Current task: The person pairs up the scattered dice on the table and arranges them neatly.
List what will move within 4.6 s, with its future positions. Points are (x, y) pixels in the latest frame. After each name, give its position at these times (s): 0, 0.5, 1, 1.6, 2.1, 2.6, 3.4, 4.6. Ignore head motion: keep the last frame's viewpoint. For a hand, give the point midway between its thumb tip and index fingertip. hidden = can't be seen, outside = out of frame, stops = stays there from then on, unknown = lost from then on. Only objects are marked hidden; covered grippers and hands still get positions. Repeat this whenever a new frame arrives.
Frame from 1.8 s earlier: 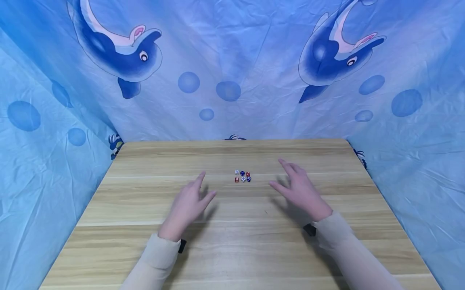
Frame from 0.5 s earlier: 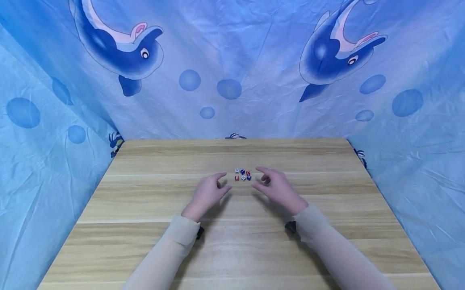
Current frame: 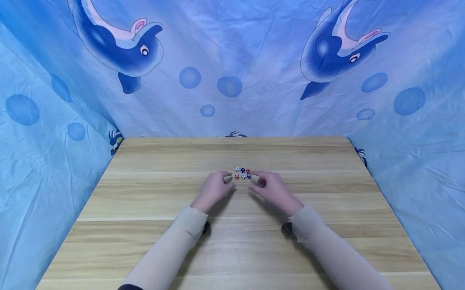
red die: (238, 176) (238, 176) (239, 176) (240, 181) (243, 190) (243, 194) (242, 197) (241, 197)
left hand: (230, 180) (233, 178) (234, 180) (236, 186) (239, 195) (240, 198) (238, 200) (238, 201)
right hand: (246, 181) (244, 183) (245, 183) (244, 183) (239, 193) (238, 198) (238, 201) (236, 202)

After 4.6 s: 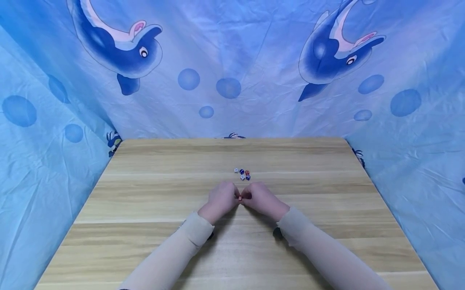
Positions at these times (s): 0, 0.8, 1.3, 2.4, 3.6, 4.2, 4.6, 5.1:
red die: (247, 172) (247, 172) (247, 172) (247, 172) (253, 175) (251, 183) (248, 194) (245, 199)
right hand: (235, 203) (240, 195) (249, 172) (243, 173) (249, 179) (247, 189) (243, 199) (240, 204)

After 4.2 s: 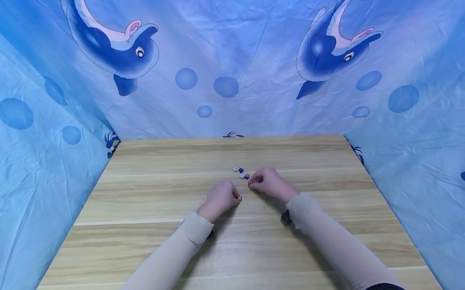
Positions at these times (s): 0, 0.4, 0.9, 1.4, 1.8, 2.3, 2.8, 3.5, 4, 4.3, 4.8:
red die: (250, 182) (247, 193) (244, 197) stops
left hand: (236, 203) (236, 204) (237, 204) (236, 205) (236, 204) (236, 203) (236, 203) (232, 200) (230, 181) (233, 178) (236, 180)
right hand: (246, 188) (242, 197) (239, 203) stops

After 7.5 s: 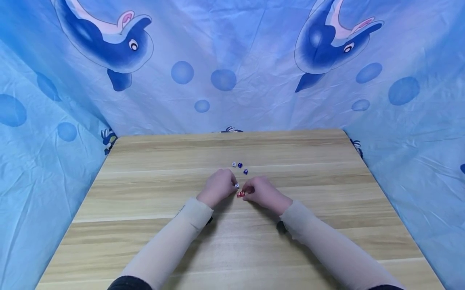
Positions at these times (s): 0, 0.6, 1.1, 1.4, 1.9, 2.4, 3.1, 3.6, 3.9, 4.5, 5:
white die: (234, 164) (234, 164) (234, 164) (234, 164) (234, 164) (234, 164) (234, 165) (234, 165) (234, 165) (239, 170) (241, 178)
right hand: (238, 197) (238, 197) (243, 180) (236, 166) (230, 166) (229, 167) (229, 167) (229, 168) (230, 168) (235, 174) (237, 183)

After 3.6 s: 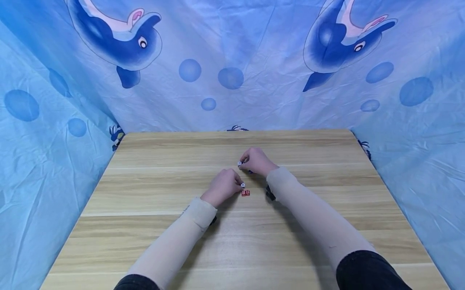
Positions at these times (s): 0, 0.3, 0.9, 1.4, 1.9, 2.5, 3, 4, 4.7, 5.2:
white die: (240, 164) (240, 164) (245, 169) (247, 177) (249, 184) stops
left hand: (240, 189) (240, 189) (240, 189) (240, 189) (241, 189) (240, 188) (240, 189) (229, 180) (236, 166) (238, 168)
right hand: (235, 166) (235, 167) (240, 173) (243, 182) (244, 188) stops

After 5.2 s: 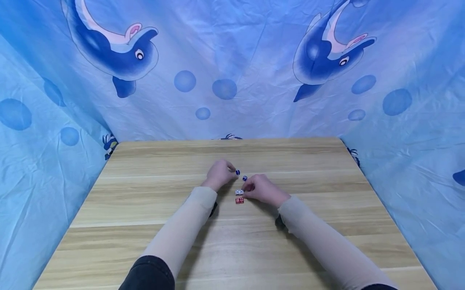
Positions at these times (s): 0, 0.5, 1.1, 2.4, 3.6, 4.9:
blue die: (238, 172) (238, 172) (237, 172) (236, 184) stops
left hand: (233, 175) (233, 175) (233, 176) (232, 188) stops
right hand: (237, 196) (237, 196) (237, 196) (237, 197) (241, 181) (238, 188)

